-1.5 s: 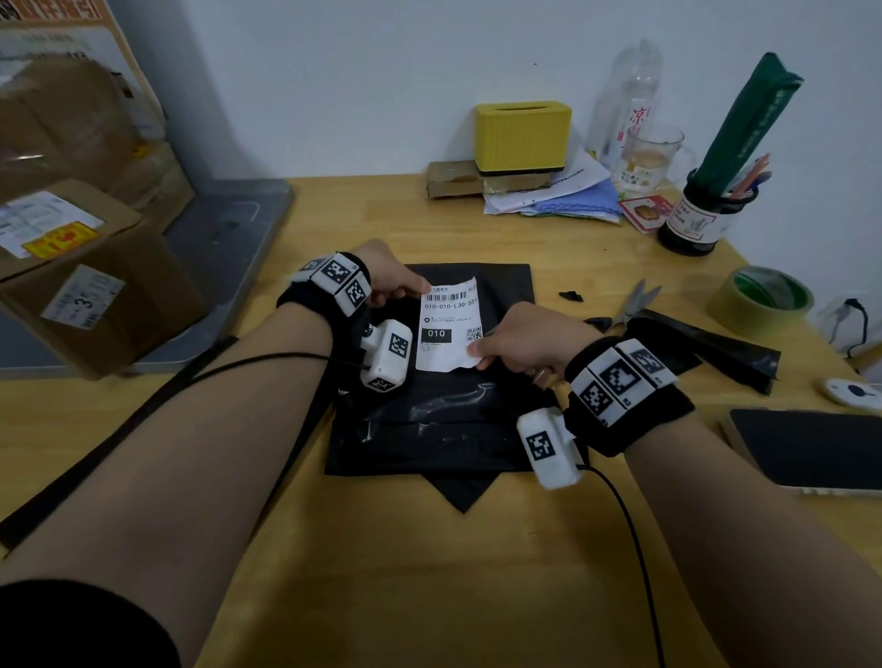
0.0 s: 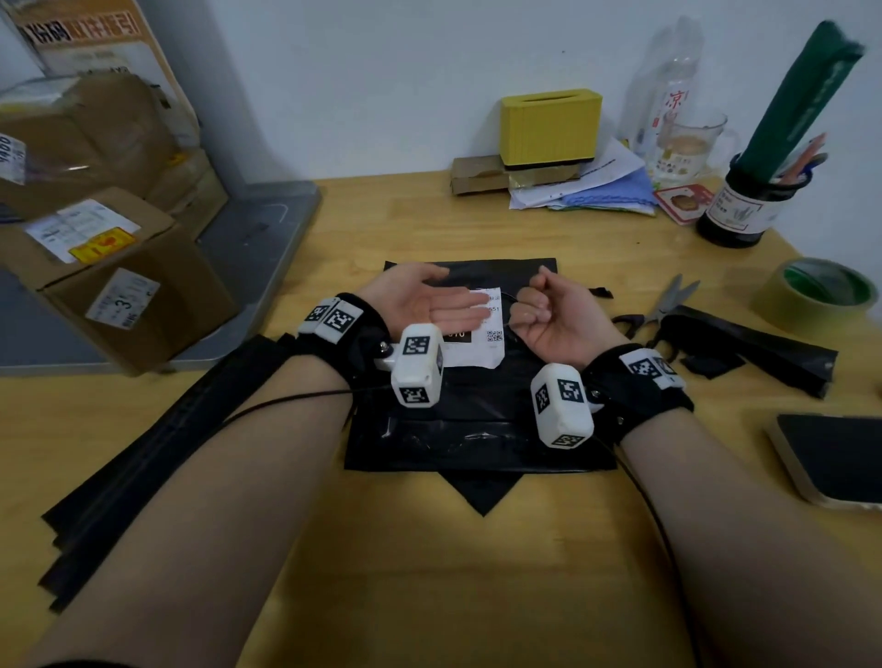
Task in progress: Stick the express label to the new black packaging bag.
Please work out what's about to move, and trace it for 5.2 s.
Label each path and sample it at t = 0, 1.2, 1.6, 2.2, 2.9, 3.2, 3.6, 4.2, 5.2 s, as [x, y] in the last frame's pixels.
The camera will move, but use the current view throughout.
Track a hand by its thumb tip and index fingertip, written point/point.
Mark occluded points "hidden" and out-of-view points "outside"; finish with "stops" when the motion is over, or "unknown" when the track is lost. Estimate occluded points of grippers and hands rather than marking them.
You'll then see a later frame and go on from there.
left hand: [450, 276]/[470, 300] [437, 263]/[445, 276] [476, 278]/[486, 304] [493, 221]/[493, 239] [500, 237]/[495, 271] [487, 248]/[494, 287] [486, 232]/[483, 256] [487, 284]/[503, 318] [493, 293]/[504, 330]
right hand: [535, 271]/[537, 285] [552, 268]/[550, 282] [573, 266]/[569, 276] [585, 268]/[580, 275] [578, 265]/[573, 275] [575, 263]/[571, 275] [575, 264]/[570, 276] [572, 265]/[568, 274] [581, 264]/[579, 273]

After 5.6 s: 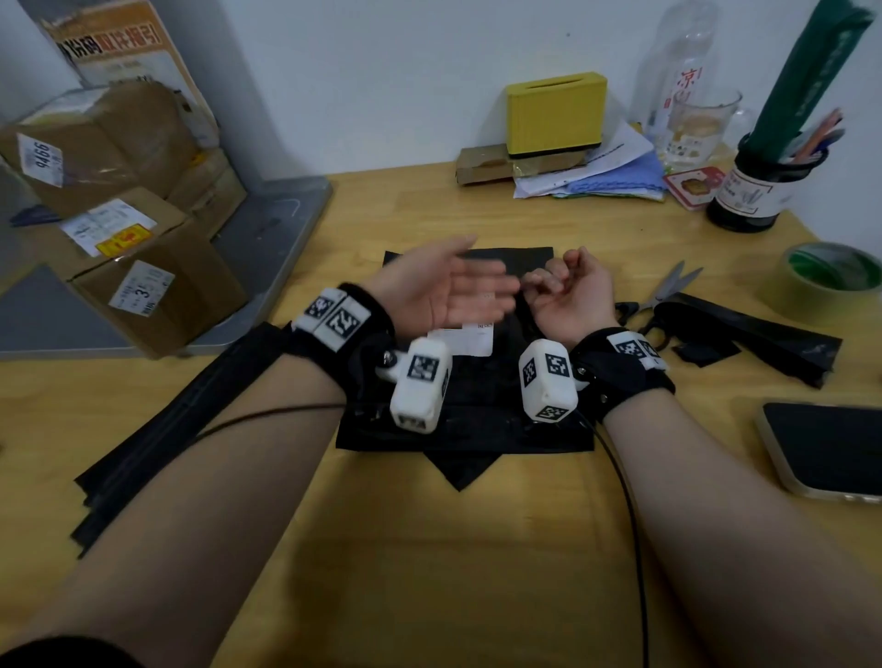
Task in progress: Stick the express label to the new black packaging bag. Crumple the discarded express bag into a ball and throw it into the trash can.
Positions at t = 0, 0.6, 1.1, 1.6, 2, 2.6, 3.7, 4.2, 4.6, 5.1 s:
white express label: [466, 335] [466, 335] [466, 335] [466, 335] [466, 335] [466, 335] [428, 295] [402, 345] stops
new black packaging bag: [469, 362] [469, 362] [469, 362] [469, 362] [469, 362] [469, 362] [416, 353] [308, 489] stops
torn black express bag: [462, 468] [462, 468] [462, 468] [462, 468] [462, 468] [462, 468] [453, 396] [443, 393] [441, 406] [443, 416]
left hand: [475, 240]/[501, 276] [457, 305]/[458, 352] [443, 275]/[455, 306] [435, 354]/[439, 378] [386, 439]/[403, 428] [420, 444]/[432, 424] [423, 285]/[422, 286] [413, 291]/[411, 290] [390, 324]/[398, 318] [415, 381]/[424, 376]
right hand: [574, 254]/[568, 263] [572, 253]/[565, 263] [568, 254]/[561, 263] [491, 261]/[482, 292] [458, 366]/[458, 400] [469, 421]/[471, 437] [437, 395]/[452, 350] [457, 429]/[475, 394] [472, 444]/[488, 441] [481, 412]/[482, 414]

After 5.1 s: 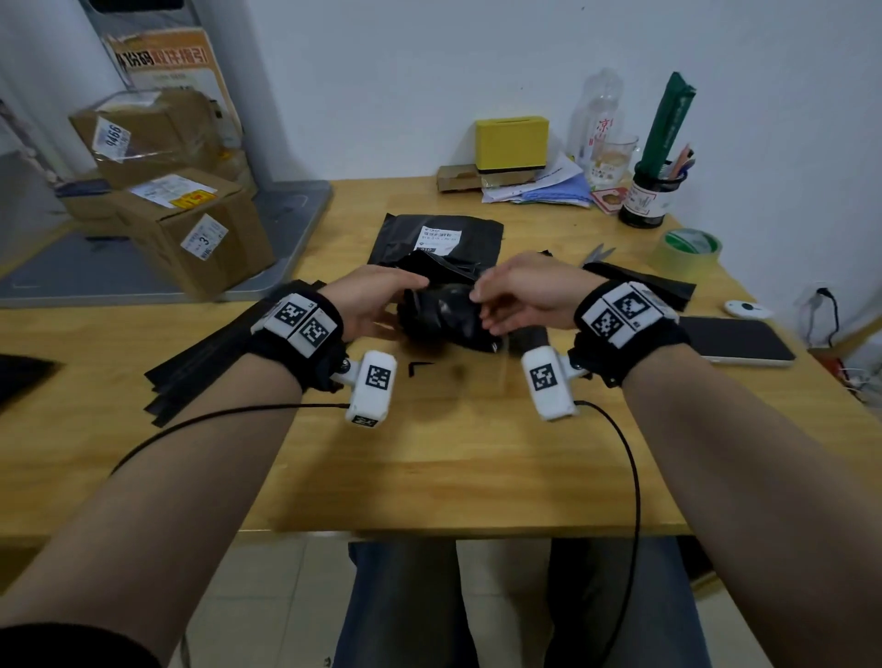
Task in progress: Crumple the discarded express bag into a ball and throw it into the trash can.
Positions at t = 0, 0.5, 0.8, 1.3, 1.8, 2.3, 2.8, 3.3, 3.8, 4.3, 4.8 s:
torn black express bag: [446, 310] [478, 253] [469, 254] [422, 246] [380, 268] [378, 272] [387, 278] [464, 271] [491, 252] stops
thin black plastic sliver: [418, 366] [418, 366] [418, 366] [418, 366] [414, 367] [421, 364] [425, 318] hidden hidden hidden hidden
small black plastic scrap: [546, 253] [546, 253] [546, 253] [546, 253] [546, 253] [546, 253] [546, 253] [545, 252] [544, 251] [543, 250] [527, 220]
left hand: [428, 285]/[432, 289] [480, 253]/[475, 267] [457, 264]/[460, 259] [402, 251]/[405, 245] [362, 280]/[361, 277] [358, 289]/[354, 284] [372, 281]/[366, 278] [462, 259]/[466, 258] [498, 230]/[492, 233] [473, 232]/[469, 234] [477, 242]/[471, 246]
right hand: [474, 299]/[474, 301] [466, 232]/[454, 238] [462, 225]/[433, 245] [489, 245]/[481, 261] [404, 361]/[431, 365] [420, 361]/[434, 353] [422, 317]/[425, 319] [473, 253]/[471, 263] [522, 225]/[517, 234] [545, 249]/[556, 255] [528, 222]/[533, 231]

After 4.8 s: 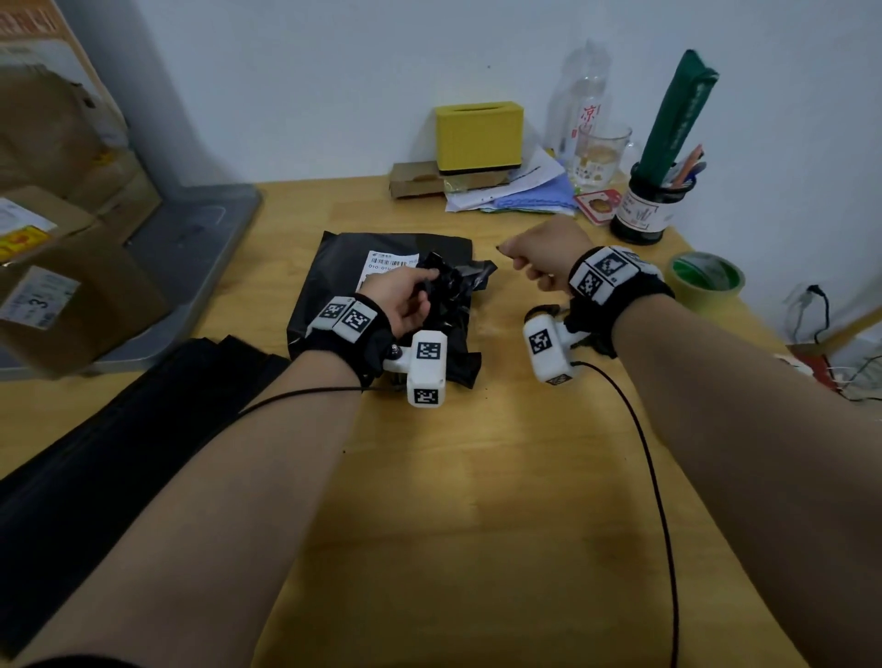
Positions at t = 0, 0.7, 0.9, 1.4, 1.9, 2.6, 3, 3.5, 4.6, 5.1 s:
torn black express bag: [449, 296] [467, 287] [483, 278] [501, 281] [495, 274] [450, 271] [430, 296] [447, 329] [424, 411] [814, 569]
long black plastic offcut: hidden hidden hidden [624, 336] [619, 345] [420, 207] hidden hidden hidden hidden
left hand: [438, 278]/[430, 282] [449, 259]/[447, 258] [470, 260]/[455, 268] [479, 275]/[466, 282] [471, 268]/[459, 270] [447, 260]/[436, 257] [440, 277]/[433, 267] [404, 358]/[398, 341] [415, 385]/[430, 395] [822, 539]/[771, 546]
right hand: [503, 251]/[510, 263] [474, 260]/[476, 267] [507, 258]/[495, 262] [599, 321]/[611, 330] [595, 332]/[605, 328] [490, 210]/[467, 231] [434, 250]/[454, 274] [467, 322]/[502, 338] [430, 390]/[439, 388] [827, 550]/[826, 566]

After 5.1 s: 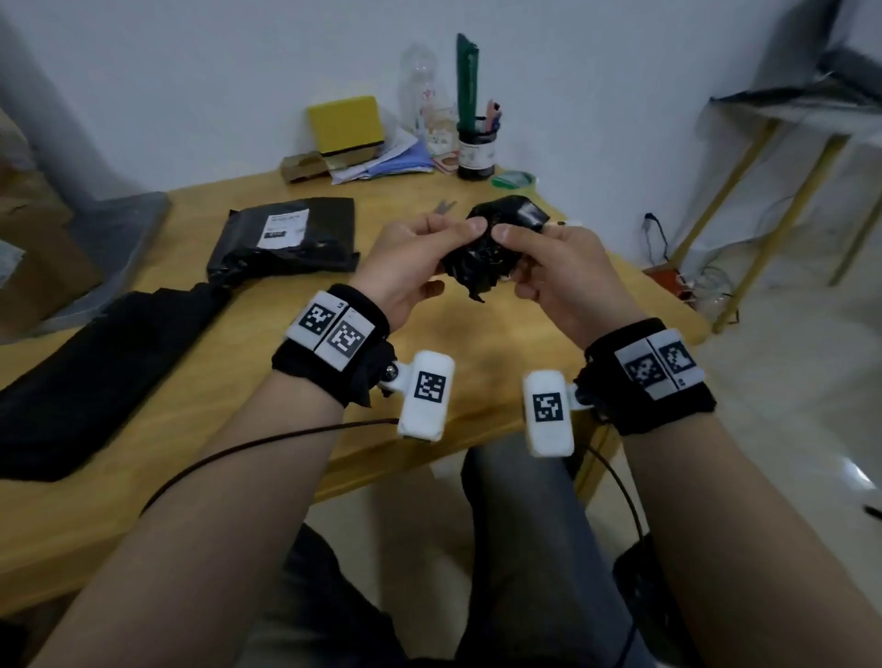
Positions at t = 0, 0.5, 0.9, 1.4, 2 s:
torn black express bag: [489, 245] [783, 421] [764, 546] [679, 593] hidden
left hand: [483, 225]/[465, 236] [813, 381]/[807, 397] [732, 481]/[727, 483] [671, 487]/[679, 488] [666, 484]/[677, 483]
right hand: [492, 235]/[498, 246] [795, 425]/[775, 417] [764, 546]/[778, 559] [684, 592]/[696, 599] [701, 553]/[687, 552]

